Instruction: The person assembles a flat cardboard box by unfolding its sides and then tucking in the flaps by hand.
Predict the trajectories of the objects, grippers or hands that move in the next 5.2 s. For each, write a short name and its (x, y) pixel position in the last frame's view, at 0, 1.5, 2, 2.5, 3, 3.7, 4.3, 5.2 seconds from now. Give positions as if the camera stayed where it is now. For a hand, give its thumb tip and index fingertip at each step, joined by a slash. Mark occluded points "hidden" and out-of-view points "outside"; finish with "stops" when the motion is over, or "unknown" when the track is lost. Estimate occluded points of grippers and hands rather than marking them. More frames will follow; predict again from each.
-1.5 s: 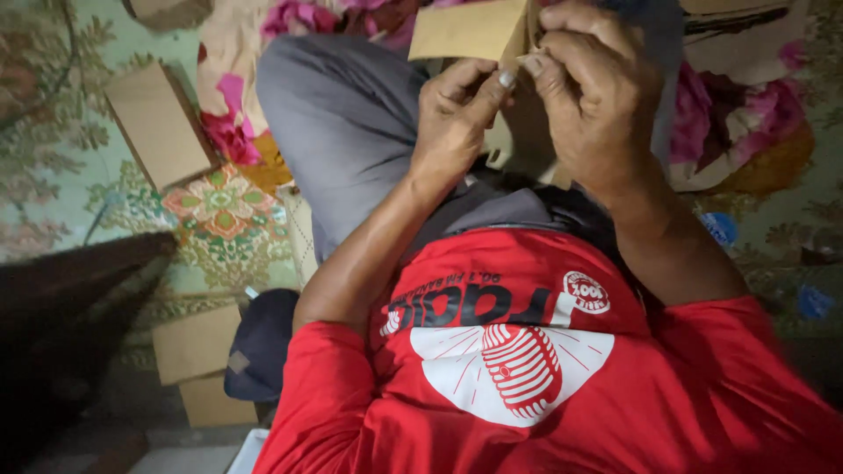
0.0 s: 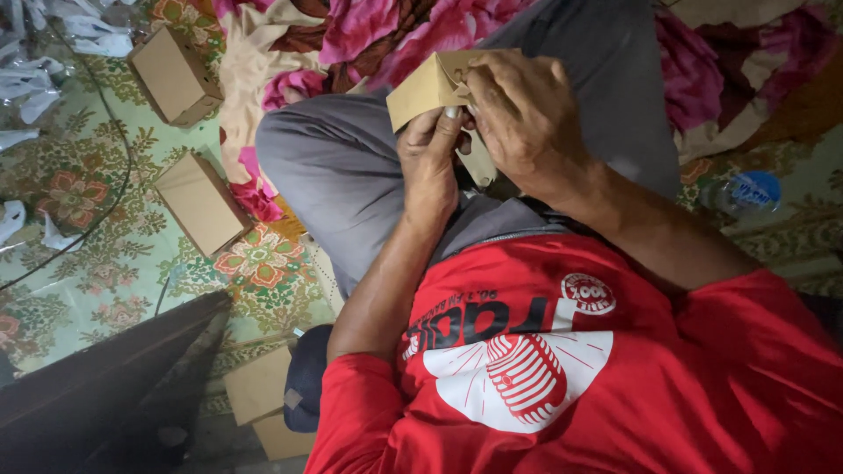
brown cardboard box with round holes: (461, 103) (478, 118) (469, 117) (459, 102) (465, 84) (464, 96) (452, 101) (458, 127)
left hand: (452, 114)/(462, 108) (449, 116)/(456, 107) (448, 115)/(456, 107) (454, 113)/(461, 104) (466, 93)/(474, 87) (463, 98)/(474, 91) (464, 102)/(465, 85) (460, 133)/(457, 110)
right hand: (470, 97)/(468, 67) (492, 74)/(483, 53) (475, 99)/(480, 54) (466, 106)/(482, 91) (485, 79)/(496, 78) (481, 83)/(489, 66) (476, 87)/(479, 76) (473, 107)/(461, 76)

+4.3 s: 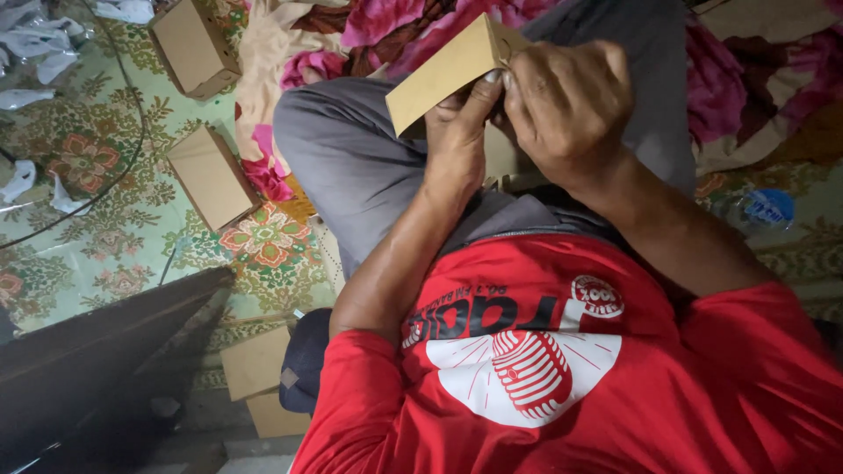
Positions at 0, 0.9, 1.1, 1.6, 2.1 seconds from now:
brown cardboard box with round holes: (482, 79) (485, 108) (486, 108) (479, 99) (463, 99)
left hand: (493, 82)/(496, 65) (485, 115)/(484, 92) (486, 107)/(488, 92) (481, 130)/(491, 116) (460, 117)/(464, 97)
right hand: (509, 65)/(515, 52) (505, 85)/(495, 52) (505, 86)/(498, 50) (505, 86)/(505, 46) (492, 98)/(488, 68)

